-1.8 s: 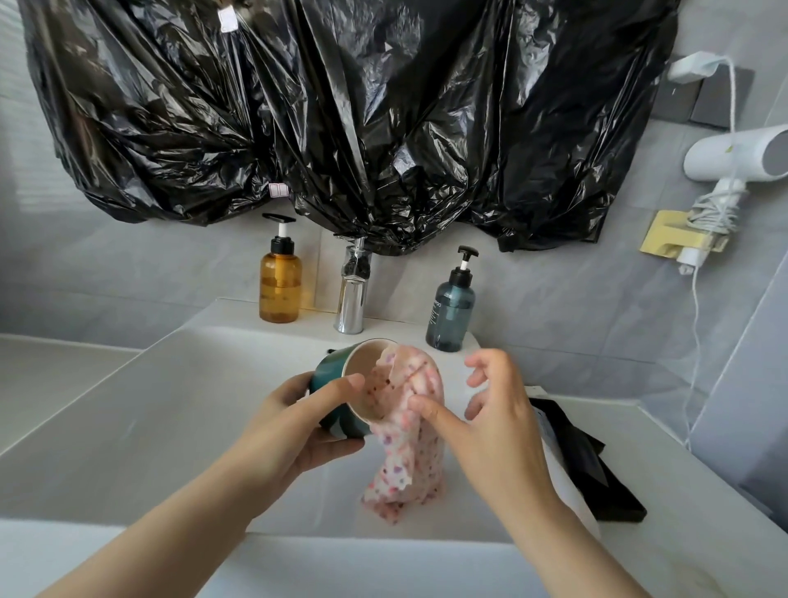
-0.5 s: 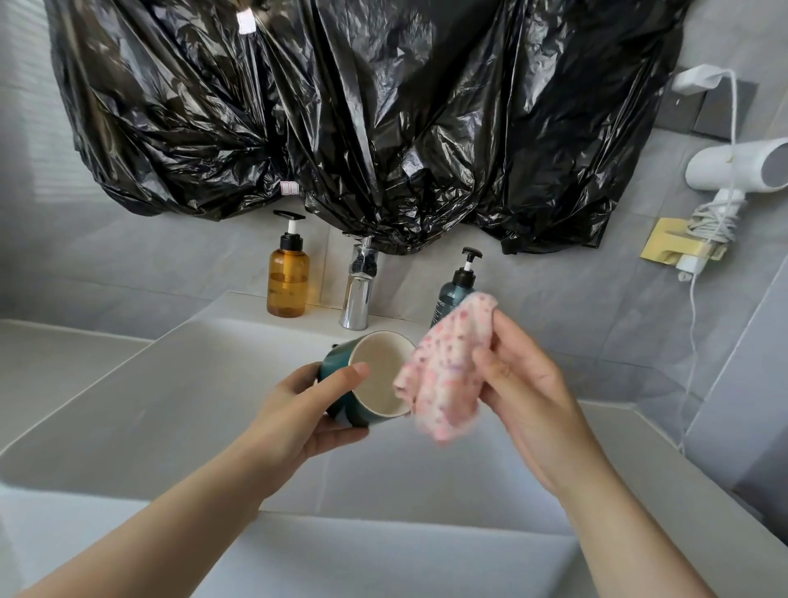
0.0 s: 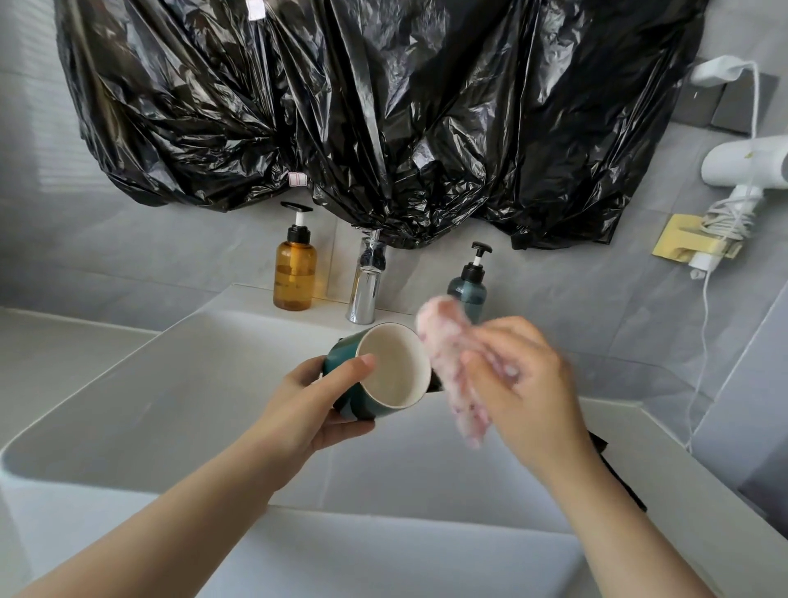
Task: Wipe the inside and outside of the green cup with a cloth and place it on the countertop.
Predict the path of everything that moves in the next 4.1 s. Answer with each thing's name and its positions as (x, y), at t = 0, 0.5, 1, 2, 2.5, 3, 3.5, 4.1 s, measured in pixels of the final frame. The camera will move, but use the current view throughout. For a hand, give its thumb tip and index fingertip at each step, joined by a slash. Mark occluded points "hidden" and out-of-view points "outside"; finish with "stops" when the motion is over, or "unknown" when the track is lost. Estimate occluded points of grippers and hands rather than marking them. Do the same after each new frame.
green ceramic cup: (377, 370) (376, 379) (382, 381) (376, 383) (382, 391) (389, 399) (389, 404) (389, 420)
pink dotted cloth: (458, 364) (413, 416) (413, 442) (410, 424) (402, 433) (396, 427) (402, 443) (400, 459)
left hand: (382, 366)/(365, 364) (386, 390)/(369, 360) (382, 391)/(368, 364) (375, 388)/(363, 368) (379, 395)/(365, 376) (390, 406)/(366, 392) (400, 377)/(380, 387) (400, 386)/(376, 414)
right hand: (465, 352)/(447, 343) (416, 395)/(410, 414) (413, 444)/(399, 431) (408, 417)/(402, 421) (399, 443)/(384, 413) (406, 435)/(399, 427) (391, 457)/(398, 454) (407, 459)/(407, 455)

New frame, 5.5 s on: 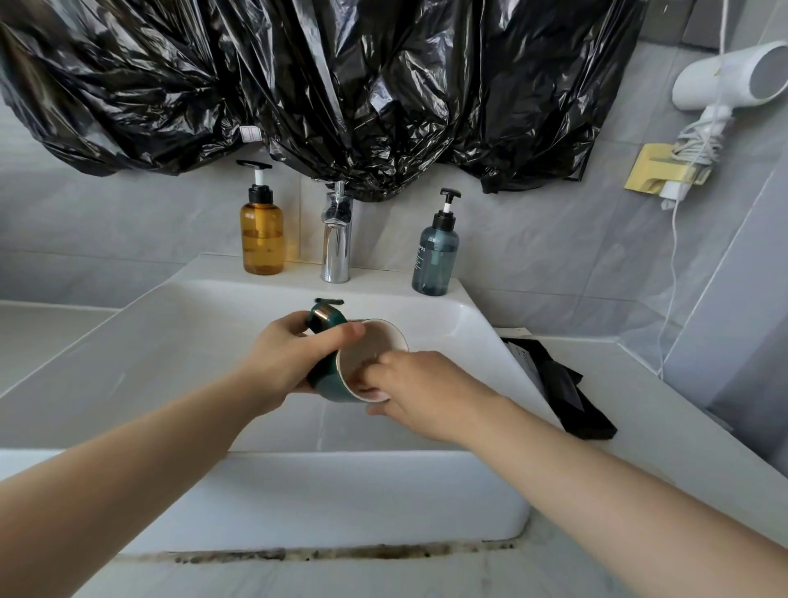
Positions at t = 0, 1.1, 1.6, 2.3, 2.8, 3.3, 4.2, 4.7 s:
green ceramic cup: (357, 358) (363, 338) (365, 349) (357, 348) (357, 354) (355, 348) (342, 366) (339, 344)
pink dotted cloth: (371, 392) (367, 370) (377, 390) (367, 386) (373, 391) (352, 381) (369, 403) (364, 399)
left hand: (363, 330)/(346, 332) (354, 317)/(346, 344) (358, 329)/(346, 349) (356, 313)/(348, 339) (364, 322)/(355, 346) (352, 322)/(342, 327) (358, 325)/(353, 340) (338, 305)/(340, 321)
right hand: (364, 399)/(369, 384) (363, 391)/(354, 374) (364, 402)/(372, 383) (347, 400)/(365, 396) (358, 413)/(379, 405) (336, 392)/(353, 400) (364, 400)/(366, 397) (345, 380)/(353, 377)

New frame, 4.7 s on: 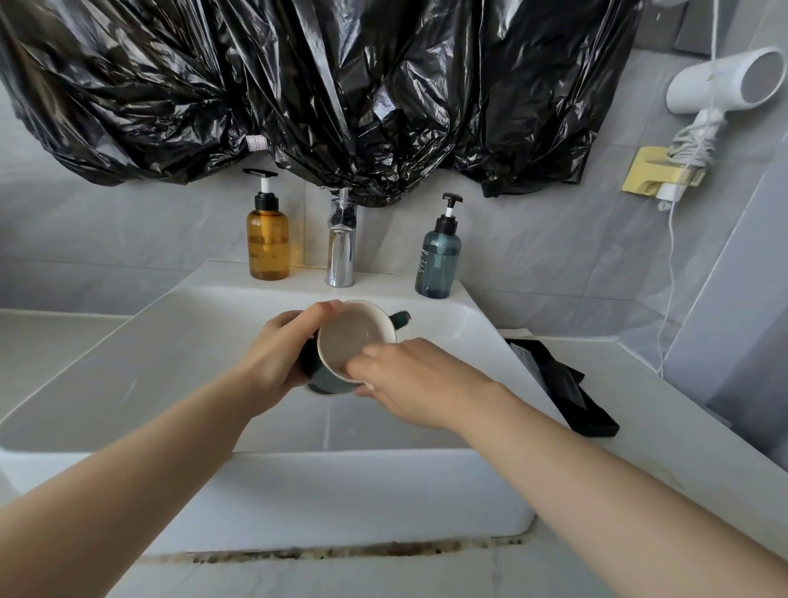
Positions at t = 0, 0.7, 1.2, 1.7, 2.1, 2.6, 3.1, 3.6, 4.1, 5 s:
green ceramic cup: (348, 346) (352, 354) (342, 349) (339, 360) (343, 364) (343, 369) (344, 358) (342, 358) (339, 356) (356, 326)
pink dotted cloth: (374, 400) (367, 395) (369, 366) (357, 354) (351, 348) (347, 350) (355, 350) (342, 346) (381, 343) (417, 337)
left hand: (347, 309)/(348, 325) (363, 316)/(359, 332) (347, 299)/(340, 325) (344, 301)/(344, 331) (354, 306)/(351, 337) (362, 310)/(358, 345) (352, 306)/(350, 337) (352, 305)/(346, 336) (339, 293)/(338, 329) (350, 301)/(369, 306)
right hand: (355, 381)/(362, 379) (354, 396)/(364, 394) (362, 373)/(359, 349) (363, 368)/(353, 341) (366, 404)/(351, 382) (369, 412)/(329, 380) (365, 390)/(368, 382) (359, 410)/(340, 388) (373, 339)/(413, 357) (419, 292)/(392, 293)

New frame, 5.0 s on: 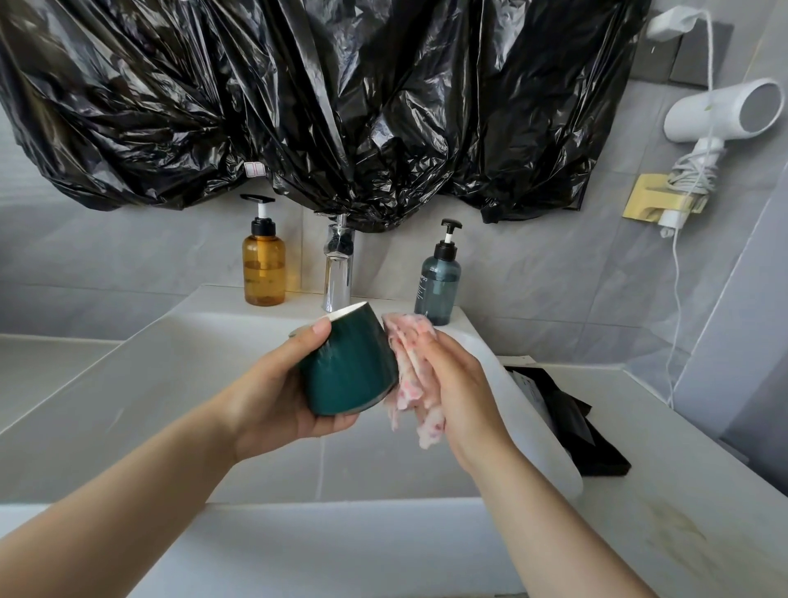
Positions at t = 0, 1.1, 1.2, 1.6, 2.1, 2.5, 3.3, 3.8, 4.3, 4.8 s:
green ceramic cup: (348, 360) (363, 366) (365, 366) (365, 370) (365, 359) (365, 368) (377, 364) (379, 357) (362, 367) (364, 367)
pink dotted cloth: (414, 372) (410, 373) (412, 373) (411, 371) (412, 355) (399, 327) (421, 324) (429, 338) (395, 325) (402, 320)
left hand: (341, 336)/(364, 337) (356, 335)/(381, 348) (355, 334)/(382, 351) (351, 337)/(381, 359) (337, 336)/(371, 357) (354, 350)/(368, 361) (354, 344)/(368, 337) (367, 348)/(338, 317) (363, 362)/(335, 365) (334, 338)/(351, 361)
right hand: (415, 324)/(388, 325) (416, 323)/(393, 299) (416, 322)/(393, 302) (409, 330)/(397, 304) (412, 330)/(410, 295) (391, 333)/(391, 299) (412, 330)/(407, 304) (425, 317)/(437, 289) (390, 333)/(381, 314) (395, 331)/(384, 300)

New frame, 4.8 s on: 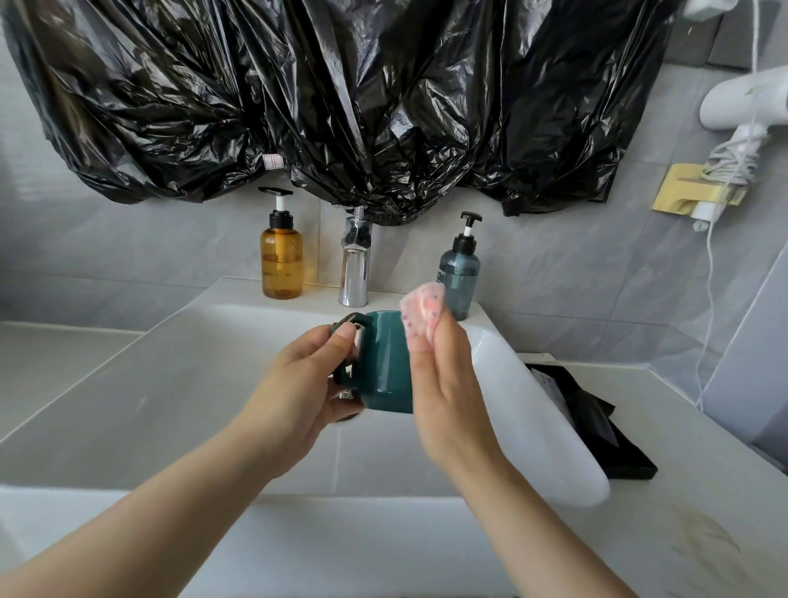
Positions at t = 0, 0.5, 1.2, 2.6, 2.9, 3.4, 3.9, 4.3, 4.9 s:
green ceramic cup: (382, 361) (393, 361) (376, 365) (375, 333) (376, 339) (392, 344) (353, 351) (347, 326) (373, 331)
pink dotted cloth: (421, 313) (433, 316) (414, 324) (438, 332) (429, 314) (439, 320) (373, 324) (407, 367) (429, 363)
left hand: (352, 331)/(369, 354) (371, 335)/(393, 348) (371, 316)/(384, 356) (355, 329)/(369, 335) (375, 328)/(371, 336) (366, 336)/(381, 347) (361, 323)/(373, 346) (325, 302)/(348, 321) (340, 306)/(369, 322)
right hand: (414, 324)/(403, 293) (420, 325)/(432, 288) (407, 329)/(400, 303) (436, 328)/(434, 289) (433, 323)/(425, 287) (441, 312)/(421, 279) (386, 342)/(374, 296) (416, 339)/(390, 335) (432, 327)/(418, 303)

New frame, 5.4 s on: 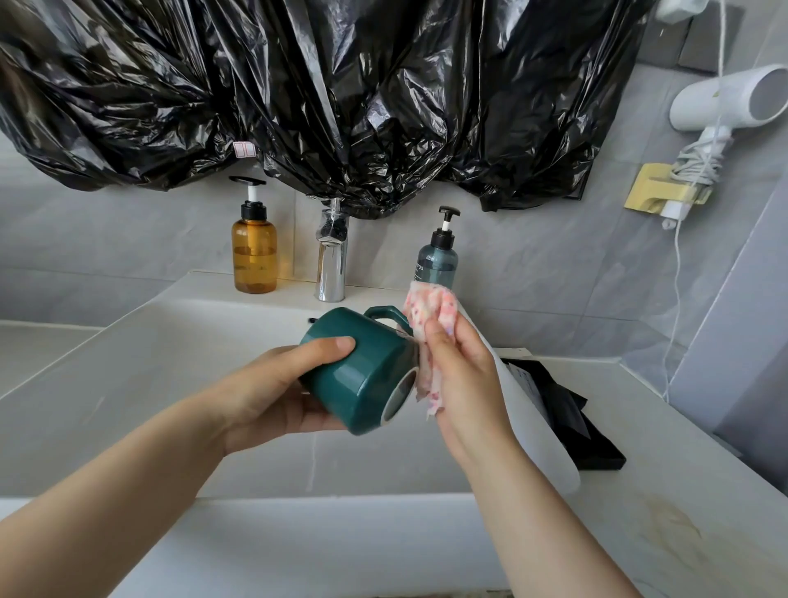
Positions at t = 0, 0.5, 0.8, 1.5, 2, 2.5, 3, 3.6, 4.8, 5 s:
green ceramic cup: (359, 369) (333, 339) (338, 342) (317, 352) (322, 363) (318, 349) (285, 330) (287, 333) (305, 341) (311, 340)
pink dotted cloth: (428, 333) (429, 334) (428, 341) (404, 344) (381, 327) (387, 372) (364, 392) (356, 390) (396, 404) (444, 391)
left hand: (363, 362)/(367, 359) (330, 330)/(345, 327) (338, 335)/(337, 332) (307, 334)/(321, 330) (330, 340)/(337, 338) (307, 330)/(324, 320) (282, 315)/(287, 316) (280, 314)/(299, 313) (288, 323)/(311, 315) (305, 322)/(315, 315)
right hand: (421, 316)/(409, 301) (434, 321)/(420, 315) (438, 318)/(420, 317) (408, 329)/(401, 303) (367, 308)/(357, 304) (391, 312)/(382, 371) (370, 337)/(352, 381) (351, 344)/(357, 371) (377, 353)/(379, 385) (441, 343)/(441, 376)

